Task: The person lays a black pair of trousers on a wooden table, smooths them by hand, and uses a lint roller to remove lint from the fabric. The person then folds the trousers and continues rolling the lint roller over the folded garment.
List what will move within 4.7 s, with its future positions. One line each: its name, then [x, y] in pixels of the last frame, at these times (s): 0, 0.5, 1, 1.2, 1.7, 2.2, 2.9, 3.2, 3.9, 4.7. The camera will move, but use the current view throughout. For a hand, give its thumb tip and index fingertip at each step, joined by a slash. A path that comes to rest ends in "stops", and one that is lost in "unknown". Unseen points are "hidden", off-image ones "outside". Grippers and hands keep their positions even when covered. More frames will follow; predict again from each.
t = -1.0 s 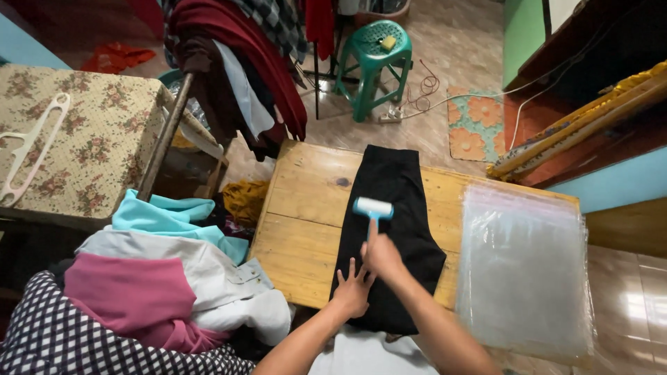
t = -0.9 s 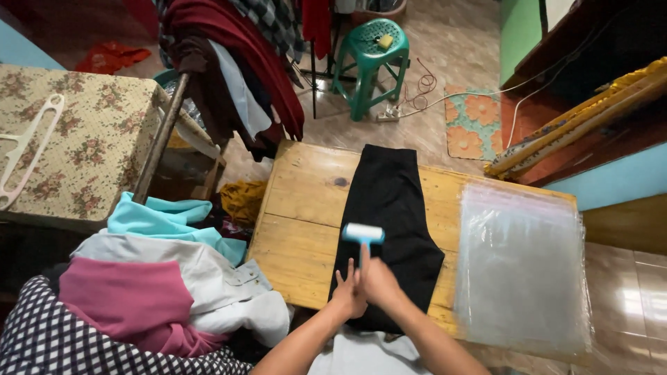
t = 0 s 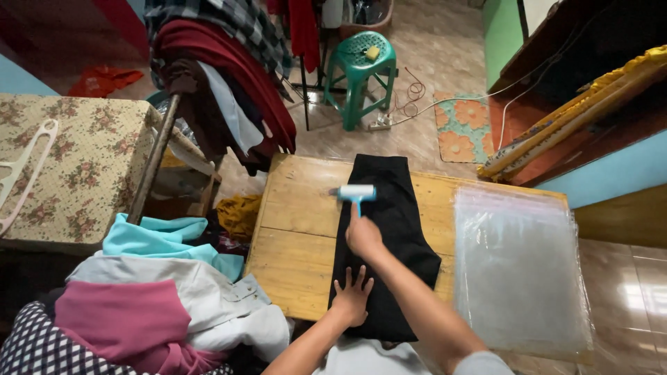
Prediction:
blue and white lint roller: [356, 196] [375, 238] [386, 181] [388, 208] [400, 259] [406, 190] [409, 259] [409, 265] [371, 263] [360, 309]
left hand: [365, 312]/[372, 278] [367, 315]/[375, 275] [368, 315]/[372, 279] [369, 315]/[374, 278] [388, 320]/[399, 282] [388, 317]/[398, 282] [385, 310]/[397, 280] [362, 282]/[363, 264] [333, 268]/[327, 267] [333, 270]/[328, 269]
right hand: [350, 229]/[355, 202] [376, 274]/[379, 243] [386, 214]/[388, 187] [387, 244]/[389, 215] [403, 296]/[403, 265] [408, 223]/[410, 198] [416, 296]/[415, 265] [413, 290]/[420, 272] [396, 271]/[389, 258] [386, 318]/[379, 303]

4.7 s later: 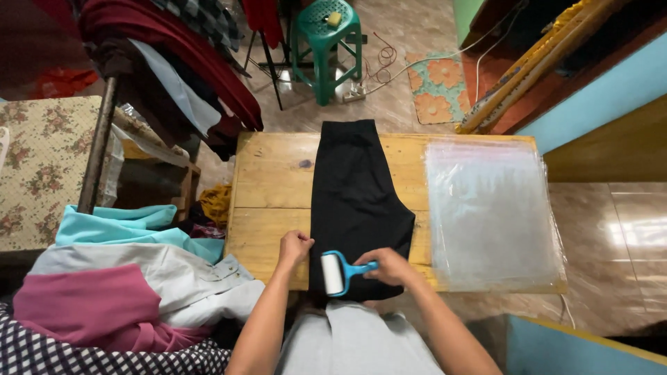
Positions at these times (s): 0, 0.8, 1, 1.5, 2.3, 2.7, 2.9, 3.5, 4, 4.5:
blue and white lint roller: [339, 273] [326, 285] [371, 282] [355, 279] [384, 260] [330, 254] [359, 248] [335, 231] [381, 202] [345, 181]
right hand: [364, 278]/[356, 265] [351, 294]/[343, 278] [398, 291]/[389, 275] [380, 290]/[372, 273] [409, 273]/[403, 258] [355, 263]/[349, 249] [384, 259]/[377, 243] [358, 238]/[352, 226] [401, 213]/[397, 199] [354, 205]/[359, 194]

